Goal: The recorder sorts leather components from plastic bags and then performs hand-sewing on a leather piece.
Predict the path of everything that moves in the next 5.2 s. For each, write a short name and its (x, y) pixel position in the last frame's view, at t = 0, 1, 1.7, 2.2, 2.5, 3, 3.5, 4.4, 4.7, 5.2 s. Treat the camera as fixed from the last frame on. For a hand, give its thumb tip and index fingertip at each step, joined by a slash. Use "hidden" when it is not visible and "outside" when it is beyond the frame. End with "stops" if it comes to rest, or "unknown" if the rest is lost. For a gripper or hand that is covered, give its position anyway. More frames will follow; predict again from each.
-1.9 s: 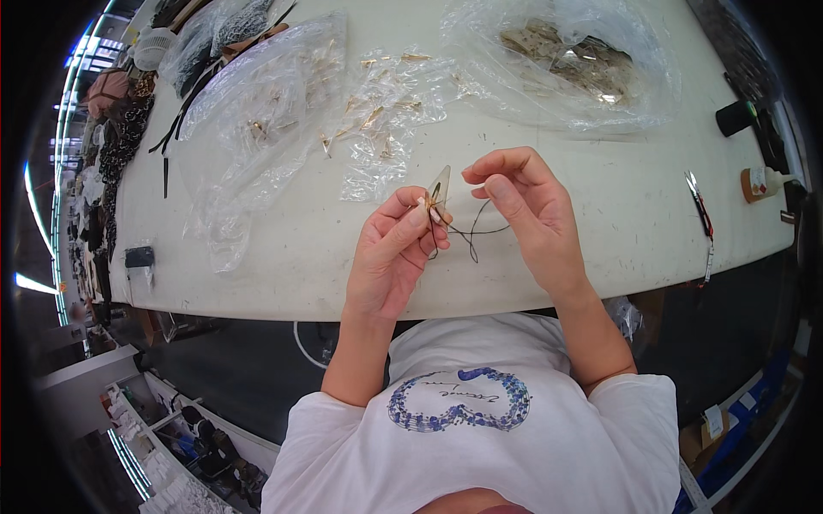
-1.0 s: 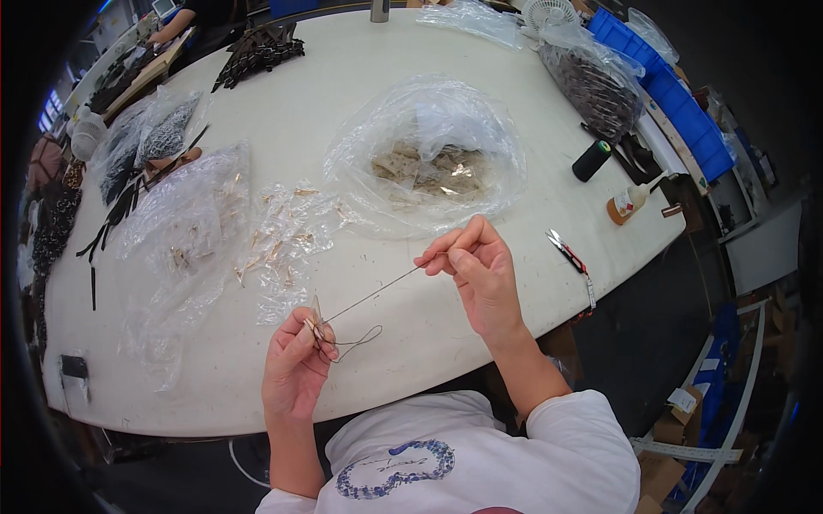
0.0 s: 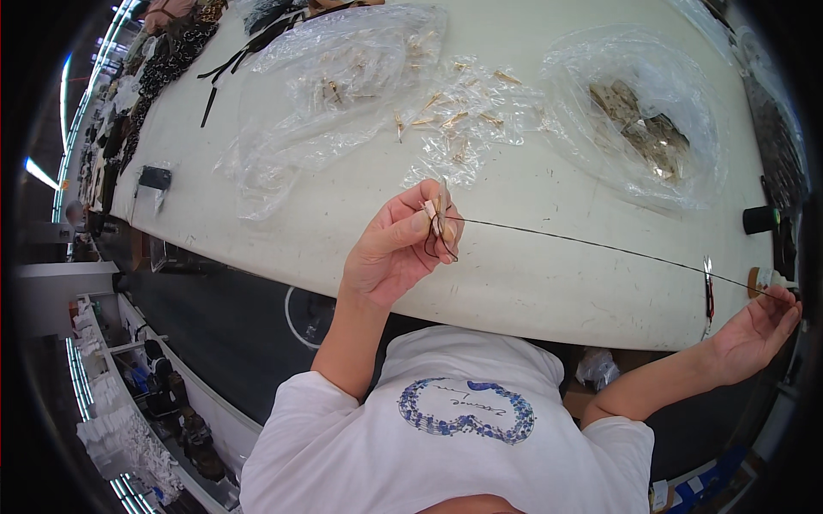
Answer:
gold metal clip with translucent backing piece: (437, 213) (455, 248) (455, 249) (455, 250) stops
needle with black thread: (604, 245) (480, 253) (480, 253) (479, 255) (482, 257) stops
left hand: (420, 217)/(429, 208) (438, 249)/(454, 239) (441, 247)/(456, 240) (440, 247)/(455, 239) (445, 249)/(459, 241) stops
right hand: (792, 315)/(796, 298) (490, 283)/(513, 267) (495, 284)/(508, 276) (498, 284)/(511, 276) (499, 283)/(512, 275) (497, 280)/(516, 269) (502, 279)/(515, 275) stops

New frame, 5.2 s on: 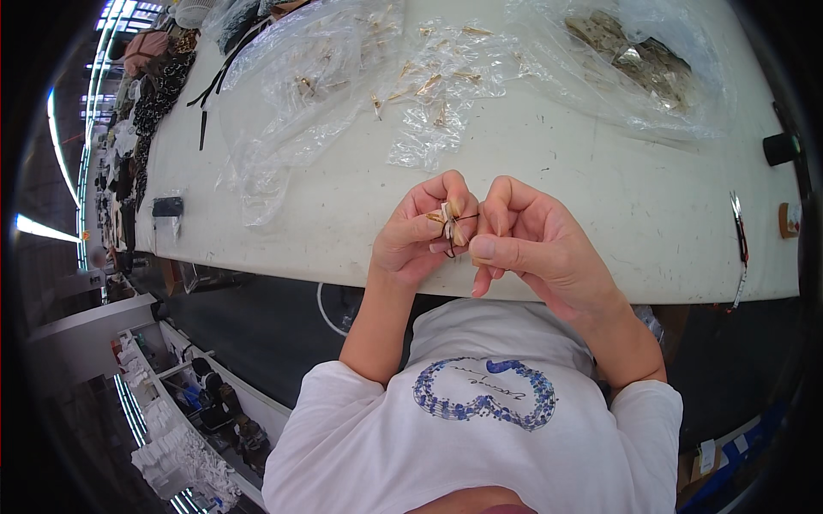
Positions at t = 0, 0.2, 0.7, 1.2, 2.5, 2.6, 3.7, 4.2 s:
gold metal clip with translucent backing piece: (446, 220) (451, 222) (478, 231) (437, 196) (427, 164) (425, 163) (485, 137) (502, 188)
needle with black thread: (467, 221) (469, 221) (507, 253) (498, 177) (627, 161) (628, 160) (597, 174) (513, 174)
left hand: (429, 220)/(446, 209) (434, 221)/(451, 210) (464, 227)/(467, 215) (420, 200)/(436, 191) (405, 173)/(417, 165) (400, 171)/(414, 163) (456, 153)/(449, 135) (467, 200)/(457, 179)
right hand: (485, 246)/(505, 239) (481, 241)/(503, 235) (491, 226)/(475, 206) (550, 138)/(538, 133) unknown

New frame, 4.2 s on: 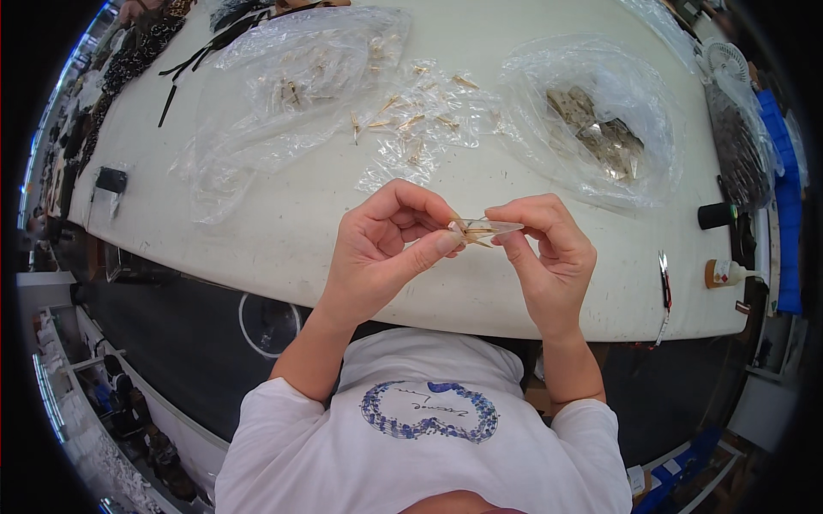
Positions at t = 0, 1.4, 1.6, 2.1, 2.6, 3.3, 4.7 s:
gold metal clip with translucent backing piece: (478, 231) (472, 241) (472, 240) (472, 248) (474, 242) (452, 228) (338, 160)
needle with black thread: (487, 221) (546, 216) (546, 215) (549, 215) (551, 217) (517, 235) (534, 218)
left hand: (448, 237)/(441, 217) (447, 243)/(448, 225) (448, 245)/(449, 227) (449, 251)/(450, 233) (450, 246)/(446, 231) (434, 232)/(432, 221) (326, 173)/(321, 162)
right hand: (503, 228)/(499, 214) (485, 240)/(474, 227) (482, 242)/(473, 229) (485, 248)/(471, 237) (492, 251)/(484, 222) (669, 243)/(659, 224) (739, 301)/(740, 285)

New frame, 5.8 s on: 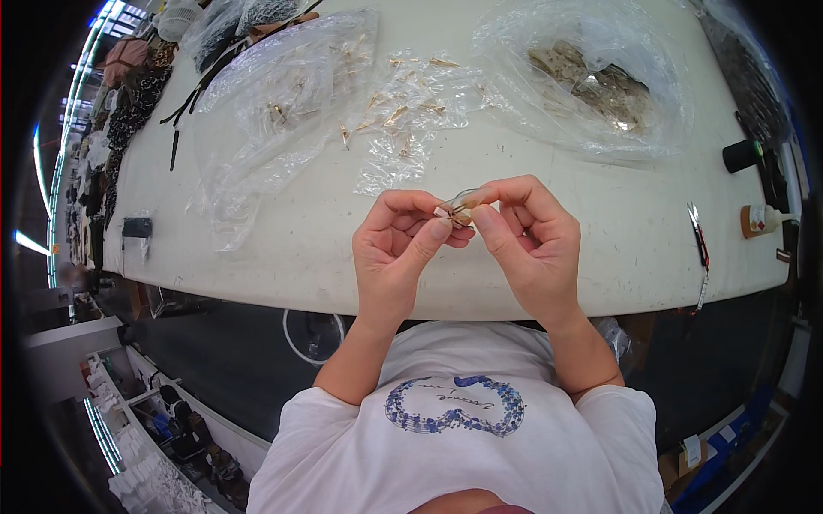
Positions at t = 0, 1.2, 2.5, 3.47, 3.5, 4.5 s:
gold metal clip with translucent backing piece: (453, 213) (415, 183) hidden (465, 224) (466, 223) (403, 221)
needle with black thread: (465, 197) (464, 217) (451, 248) (481, 210) (482, 210) (530, 188)
left hand: (445, 226)/(435, 203) (395, 196)/(398, 183) unknown
right hand: (479, 214)/(477, 198) (500, 216)/(488, 201) (454, 261)/(477, 232) (463, 237)/(494, 211) (464, 236)/(494, 207) (703, 178)/(694, 170)

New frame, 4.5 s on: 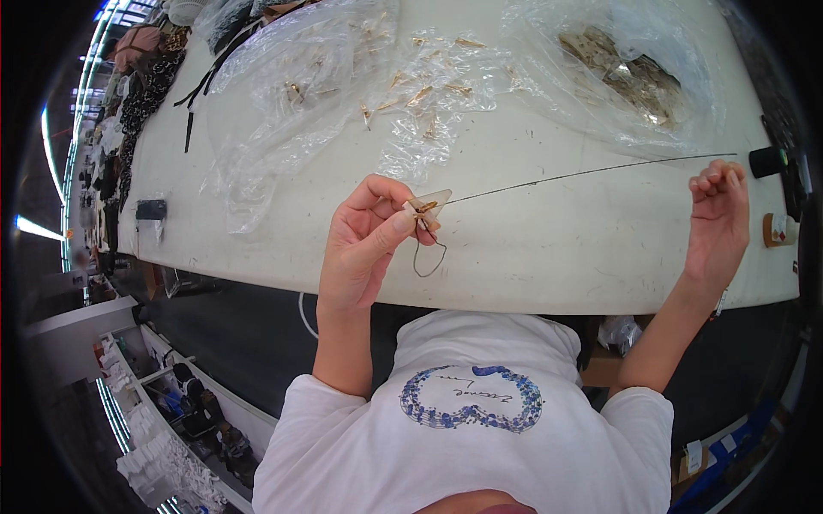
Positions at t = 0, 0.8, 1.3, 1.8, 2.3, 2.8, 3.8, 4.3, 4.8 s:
gold metal clip with translucent backing piece: (427, 207) (369, 196) (421, 183) (439, 175) (412, 173) (462, 181) (469, 201) stops
needle with black thread: (559, 177) (587, 203) (603, 186) (611, 195) (606, 183) (582, 188) (552, 155) stops
left hand: (406, 214)/(405, 200) (351, 203)/(363, 194) (401, 190)/(411, 185) (416, 185)/(419, 174) (386, 186)/(400, 173) (435, 190)/(439, 179) (439, 204)/(449, 199) stops
right hand: (734, 183)/(725, 173) (793, 237)/(793, 216) (777, 196)/(774, 225) (776, 194)/(770, 190) (771, 184)/(771, 191) (676, 162)/(675, 148) (494, 209)/(483, 193) stops

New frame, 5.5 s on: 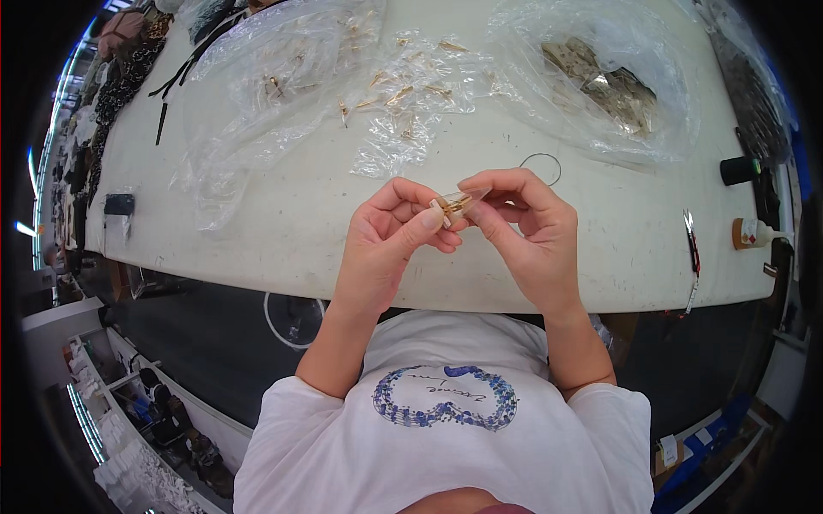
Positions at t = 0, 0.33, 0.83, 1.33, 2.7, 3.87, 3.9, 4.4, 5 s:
gold metal clip with translucent backing piece: (455, 206) (448, 207) (423, 188) (319, 154) (429, 191) (444, 208) (443, 208) (388, 190) (331, 176)
needle with black thread: (536, 158) (536, 157) (494, 192) (556, 189) (449, 221) (456, 234) (460, 234) (519, 172) (554, 195)
left hand: (432, 207)/(438, 202) (440, 211)/(436, 200) (409, 195)/(406, 186) (314, 165)/(315, 158) (405, 203)/(405, 187) (415, 209)/(431, 204) (415, 210)/(431, 204) (365, 206)/(376, 184) (315, 193)/(325, 179)
right hand: (476, 210)/(469, 188) (467, 216)/(463, 196) (624, 201)/(610, 181) (784, 293)/(771, 302) (460, 234)/(476, 217) (478, 214)/(468, 200) (481, 212)/(470, 200) (686, 184)/(683, 189) (763, 267)/(762, 258)

